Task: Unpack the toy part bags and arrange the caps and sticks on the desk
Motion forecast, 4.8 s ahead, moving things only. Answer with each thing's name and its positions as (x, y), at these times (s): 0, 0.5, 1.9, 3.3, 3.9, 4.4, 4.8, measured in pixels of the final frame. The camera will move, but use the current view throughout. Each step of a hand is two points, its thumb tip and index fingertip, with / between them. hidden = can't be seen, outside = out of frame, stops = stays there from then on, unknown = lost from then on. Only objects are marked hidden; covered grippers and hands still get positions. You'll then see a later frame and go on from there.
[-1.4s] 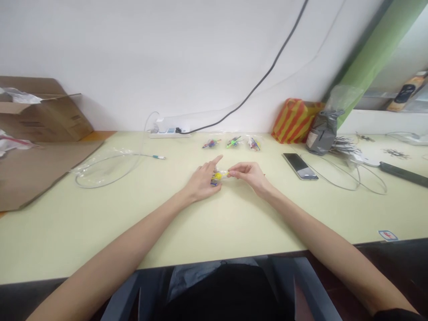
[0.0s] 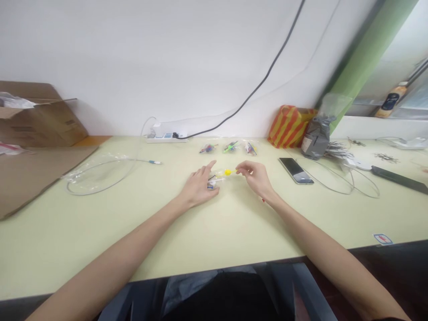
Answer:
clear plastic toy bag: (213, 183) (216, 187) (217, 186) (225, 178) (220, 188) (221, 189) (219, 196)
yellow stick with cap: (228, 173) (215, 187) (217, 188) (228, 178) (225, 193) (224, 195) (222, 200)
red stick with cap: hidden (263, 186) (218, 182) (221, 170) (217, 186) (217, 186) (215, 191)
green stick with cap: hidden hidden hidden (221, 182) (214, 194) (212, 195) (210, 198)
blue stick with cap: (210, 187) (214, 192) (215, 191) (230, 175) (229, 193) (229, 196) (227, 202)
black stick with cap: hidden hidden hidden hidden (221, 191) (219, 192) (217, 198)
left hand: (217, 188)/(216, 161) (220, 191)/(222, 165) (218, 193)/(225, 167) (222, 177)/(220, 164) (216, 169)/(217, 173) (214, 168)/(213, 167) (210, 171)/(211, 170)
right hand: (240, 170)/(236, 170) (222, 180)/(225, 182) (220, 181)/(227, 181) (233, 166)/(230, 159) (230, 169)/(229, 173) (233, 169)/(230, 169) (235, 174)/(231, 176)

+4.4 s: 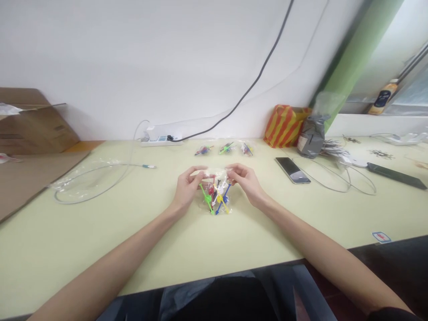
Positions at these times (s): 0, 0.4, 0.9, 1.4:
clear plastic toy bag: (217, 193) (215, 200) (210, 205) (216, 204)
yellow stick with cap: (220, 199) (218, 204) (210, 210) (220, 206)
red stick with cap: (211, 190) (210, 196) (203, 199) (212, 198)
green stick with cap: (208, 199) (206, 203) (198, 206) (208, 206)
blue stick with cap: (225, 200) (223, 206) (214, 213) (225, 207)
left hand: (209, 171)/(208, 170) (205, 174)/(206, 173) (213, 177)/(199, 175) (214, 176)/(210, 165)
right hand: (228, 172)/(226, 172) (231, 176)/(227, 178) (229, 169)/(226, 172) (225, 177)/(225, 182)

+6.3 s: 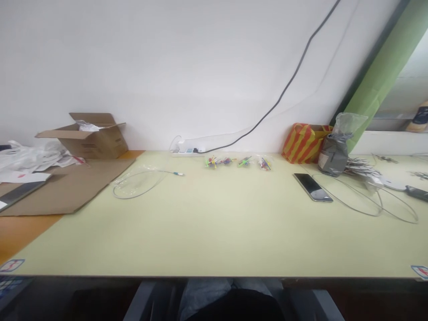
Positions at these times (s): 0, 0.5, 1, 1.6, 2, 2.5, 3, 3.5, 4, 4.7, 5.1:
clear plastic toy bag: (211, 162) (211, 162) (211, 162) (210, 162) (213, 164) (235, 189) (242, 190) (243, 191) (251, 177) (269, 159) (223, 180)
red stick with cap: hidden hidden hidden hidden hidden hidden (238, 192) (238, 193) (248, 193) (243, 204) (243, 204)
green stick with cap: hidden hidden hidden hidden hidden hidden (243, 197) (244, 195) (254, 190) (250, 198) (250, 198)

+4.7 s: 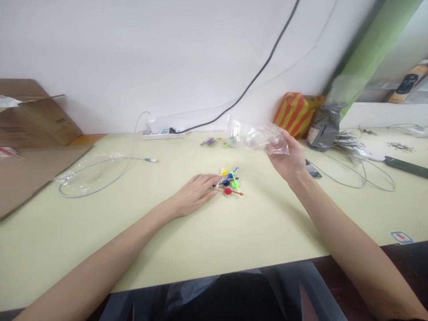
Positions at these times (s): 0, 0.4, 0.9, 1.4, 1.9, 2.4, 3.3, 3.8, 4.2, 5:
clear plastic toy bag: (257, 136) (203, 165) (212, 172) (206, 172) (207, 172) (214, 181) (217, 170) (196, 157) (186, 148) hidden
left hand: (217, 192)/(226, 179) (219, 185)/(219, 168) (210, 175)/(207, 175) (202, 167)/(206, 162) (197, 164)/(199, 171) (206, 170)/(206, 179) (206, 170)/(206, 159) (187, 160)/(183, 155) (182, 149)/(177, 144) (210, 149)/(213, 140)
right hand: (279, 132)/(281, 138) (228, 172)/(238, 151) (228, 170)/(230, 165) (223, 179)/(226, 159) (229, 173)/(226, 168) (224, 176)/(228, 184) (231, 168)/(236, 178) (237, 163)/(236, 166) (238, 163)/(236, 165) (234, 168)/(231, 169)

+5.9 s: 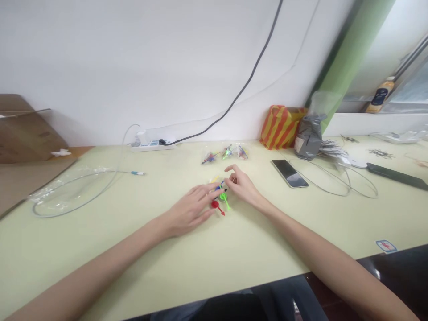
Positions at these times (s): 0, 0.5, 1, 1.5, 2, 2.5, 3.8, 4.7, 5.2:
yellow stick with cap: (210, 184) (206, 184) (206, 185) (205, 187) (204, 188) (222, 181) stops
green stick with cap: (223, 197) (216, 194) (216, 193) (214, 194) (222, 190) (232, 185) stops
blue stick with cap: (217, 187) (215, 185) (215, 186) (217, 183) (219, 182) (225, 178) stops
black stick with cap: (211, 195) (209, 195) (206, 194) (207, 194) (219, 189) hidden (228, 183) stops
white round cap: hidden hidden hidden hidden (199, 197) hidden (206, 198) (206, 201) (208, 207)
white plastic stick: hidden hidden hidden hidden (198, 200) hidden (207, 199) (207, 204) (214, 205)
left hand: (214, 209)/(226, 191) (209, 212)/(224, 198) (209, 205)/(212, 182) (205, 202)/(211, 182) (200, 199)/(210, 194) (204, 202)/(210, 180) (208, 200)/(202, 201) (209, 207)/(207, 206) (209, 210)/(212, 210)
right hand: (226, 180)/(224, 173) (227, 184)/(222, 179) (221, 185)/(213, 181) (214, 195)/(206, 188) (225, 185)/(221, 186) (206, 214)/(190, 207) (208, 201)/(197, 199) (204, 200)/(210, 200) (207, 201)/(214, 205)

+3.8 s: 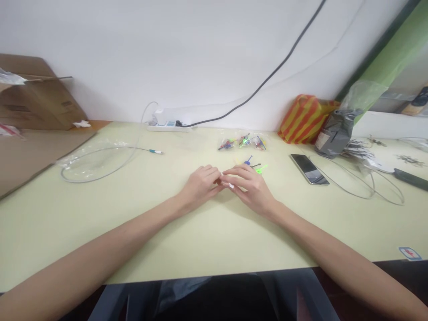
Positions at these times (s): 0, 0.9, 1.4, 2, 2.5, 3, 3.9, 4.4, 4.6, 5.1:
white round cap: (225, 182) (226, 185) (226, 190) (216, 173) (217, 182) (219, 184) stops
white plastic stick: (227, 183) (228, 187) (239, 188) (235, 184) (226, 188) (226, 190) (223, 192) stops
left hand: (227, 184)/(219, 185) (228, 190)/(226, 190) (228, 194)/(231, 195) (221, 176)/(221, 175) (221, 185)/(222, 183) (221, 189)/(223, 185) (217, 190)/(219, 187) stops
right hand: (229, 185)/(218, 181) (227, 182)/(231, 184) (232, 183)/(235, 189) (229, 177)/(230, 176) (230, 185)/(225, 185) (226, 187)/(223, 185) (224, 188)/(220, 187) (225, 187)/(222, 189) (226, 187)/(223, 189) (236, 175)/(232, 175)

